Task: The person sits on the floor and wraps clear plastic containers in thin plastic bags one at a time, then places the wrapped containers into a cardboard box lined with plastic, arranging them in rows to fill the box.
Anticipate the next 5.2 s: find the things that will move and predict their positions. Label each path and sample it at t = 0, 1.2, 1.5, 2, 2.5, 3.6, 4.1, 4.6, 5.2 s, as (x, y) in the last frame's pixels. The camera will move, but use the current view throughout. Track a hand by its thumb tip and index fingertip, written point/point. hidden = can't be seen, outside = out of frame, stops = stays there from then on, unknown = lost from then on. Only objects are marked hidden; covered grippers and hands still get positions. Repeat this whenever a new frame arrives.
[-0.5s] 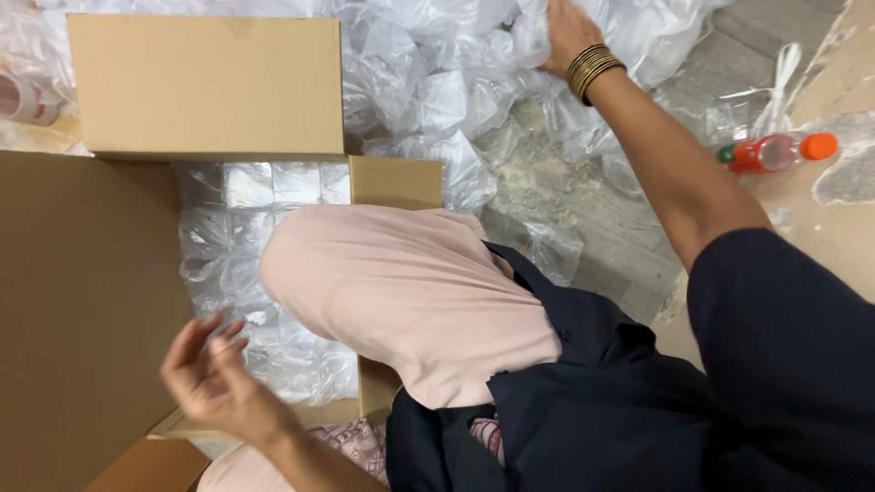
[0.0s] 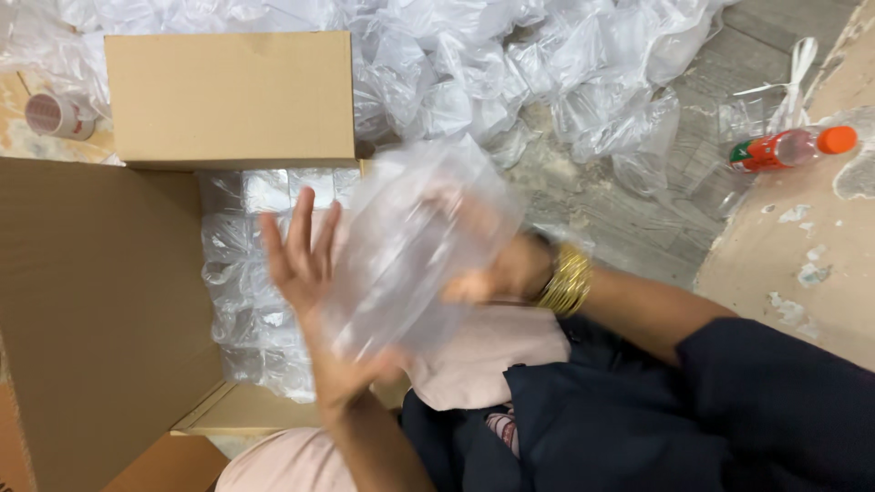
bagged clear plastic container: (413, 246) (237, 254) (237, 254) (237, 254) (237, 254) (237, 254) (237, 254) hidden hidden
bagged clear plastic container: hidden (585, 70) (429, 202) (260, 315) (264, 329) hidden hidden hidden hidden
bagged clear plastic container: (563, 253) (563, 253) (558, 252) (551, 251) (407, 224) (241, 336) (241, 336) hidden hidden
bagged clear plastic container: hidden hidden hidden hidden hidden (523, 122) (506, 135) (195, 283) (214, 273)
bagged clear plastic container: hidden hidden hidden hidden hidden hidden hidden (454, 103) (344, 216)
left hand: (401, 348)/(278, 229) (226, 293)/(190, 294) (446, 260)/(324, 236) (263, 282)/(242, 334) (414, 248)/(317, 217) (224, 311)/(198, 327) (335, 300)/(256, 253) (159, 310)/(173, 270) (332, 240)/(235, 207)
right hand: (445, 281)/(427, 190) (567, 94)/(598, 47) (454, 223)/(453, 165) (559, 281)/(552, 225) (447, 263)/(439, 166) (525, 153)/(547, 100) (536, 152)/(529, 88) (457, 115)/(459, 50) (425, 196)/(405, 156)

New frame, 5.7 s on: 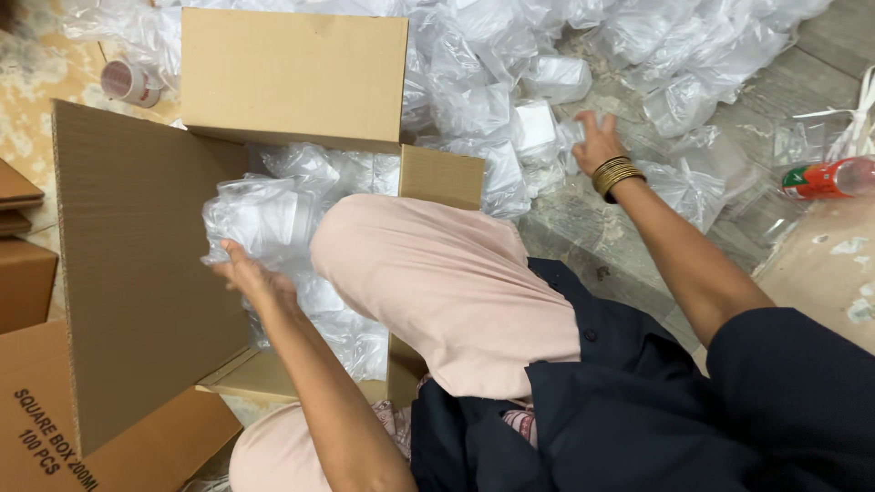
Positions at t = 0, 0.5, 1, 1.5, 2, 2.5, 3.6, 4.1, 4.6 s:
bagged clear plastic container: (260, 221) (276, 214) (276, 214) hidden hidden hidden hidden hidden hidden
bagged clear plastic container: (576, 139) (357, 200) (189, 206) hidden hidden hidden hidden hidden hidden
bagged clear plastic container: (684, 195) (684, 195) (620, 174) (267, 186) (225, 177) hidden hidden hidden hidden
bagged clear plastic container: (719, 159) (719, 159) (719, 159) (632, 144) (573, 134) (255, 261) (243, 341) (277, 300) (276, 302)
left hand: (213, 236)/(197, 262) (353, 207)/(283, 179) (203, 219)/(130, 240) (279, 194)/(222, 191) (356, 205)/(288, 178) (405, 260)/(367, 217) (224, 356)/(235, 339) (308, 320)/(294, 334) (298, 340)/(279, 344)
right hand: (571, 141)/(579, 104) (482, 223)/(472, 164) (592, 201)/(628, 133) (619, 161)/(667, 110) (597, 147)/(614, 122) (361, 211)/(312, 136) (251, 317)/(260, 299) (262, 306)/(263, 270) (299, 307)/(269, 285)

